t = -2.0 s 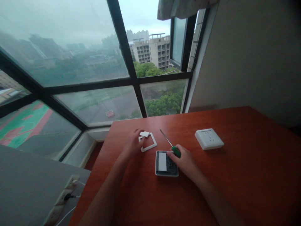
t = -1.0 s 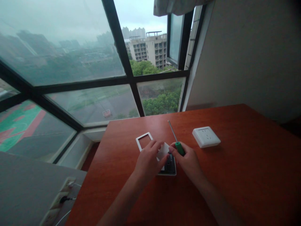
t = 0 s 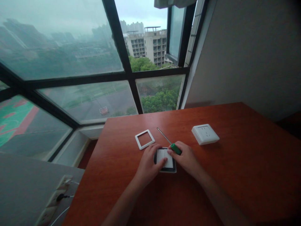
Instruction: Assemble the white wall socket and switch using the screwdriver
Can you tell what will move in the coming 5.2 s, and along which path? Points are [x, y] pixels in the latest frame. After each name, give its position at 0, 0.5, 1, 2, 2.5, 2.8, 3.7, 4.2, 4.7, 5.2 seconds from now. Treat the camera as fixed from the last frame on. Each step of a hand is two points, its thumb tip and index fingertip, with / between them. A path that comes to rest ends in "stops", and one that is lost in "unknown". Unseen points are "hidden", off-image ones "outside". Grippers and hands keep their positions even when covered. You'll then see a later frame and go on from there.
green-handled screwdriver: [171, 144] [174, 144] [174, 145] [172, 142] [174, 144] [175, 143] [176, 143] [175, 143] [186, 147] [198, 158]
white wall switch body: [165, 161] [165, 160] [165, 160] [163, 159] [163, 159] [163, 159] [164, 159] [164, 159] [171, 150] [189, 137]
white square switch frame: [145, 139] [145, 139] [145, 139] [145, 139] [145, 139] [150, 142] [164, 158] [164, 158] [171, 149] [189, 136]
white switch rocker plate: [168, 159] [169, 159] [168, 159] [167, 157] [167, 157] [167, 157] [167, 157] [167, 157] [175, 147] [192, 135]
left hand: [165, 158]/[163, 147] [165, 158]/[164, 148] [164, 158]/[163, 147] [144, 145]/[140, 133] [145, 146]/[143, 133] [150, 151]/[148, 136] [161, 172]/[162, 150] [161, 173]/[163, 150] [170, 162]/[171, 141] [186, 148]/[185, 129]
right hand: [169, 150]/[170, 152] [169, 151]/[170, 151] [169, 153]/[169, 150] [170, 148]/[169, 147] [172, 149]/[170, 149] [173, 149]/[171, 149] [173, 149]/[171, 148] [173, 149]/[171, 149] [183, 152]/[181, 150] [196, 164]/[193, 159]

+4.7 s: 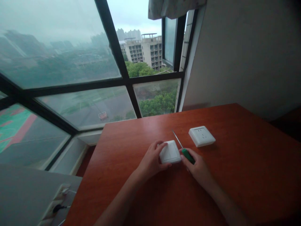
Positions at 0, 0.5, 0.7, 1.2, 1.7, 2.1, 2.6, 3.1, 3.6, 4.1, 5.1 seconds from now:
green-handled screwdriver: [183, 149] [196, 160] [197, 160] [196, 162] [203, 153] [201, 150] [200, 148] stops
white wall switch body: [170, 153] [187, 140] [187, 139] [186, 140] [186, 140] [186, 140] [186, 140] [186, 138] [186, 135] stops
white square switch frame: [170, 152] [187, 138] [187, 138] [186, 138] [186, 138] [186, 138] [186, 138] [186, 137] [185, 134] stops
white switch rocker plate: [173, 151] [190, 138] [190, 137] [189, 138] [189, 138] [189, 138] [189, 138] [189, 136] [188, 133] stops
left hand: [169, 166]/[169, 144] [185, 150]/[182, 132] [186, 149]/[183, 131] [179, 150]/[175, 132] [160, 159]/[162, 147] [161, 160]/[163, 149] [165, 160]/[168, 148] [182, 149]/[179, 139] [182, 145]/[177, 133] [167, 159]/[170, 158] [165, 160]/[171, 154]
right hand: [181, 155]/[179, 153] [194, 167]/[192, 162] [195, 167]/[193, 162] [196, 167]/[192, 164] [208, 155]/[203, 151] [206, 152]/[201, 149] [205, 150]/[200, 147] [205, 148]/[199, 145] [204, 147]/[198, 144] [171, 154]/[172, 161] [165, 153]/[165, 161]

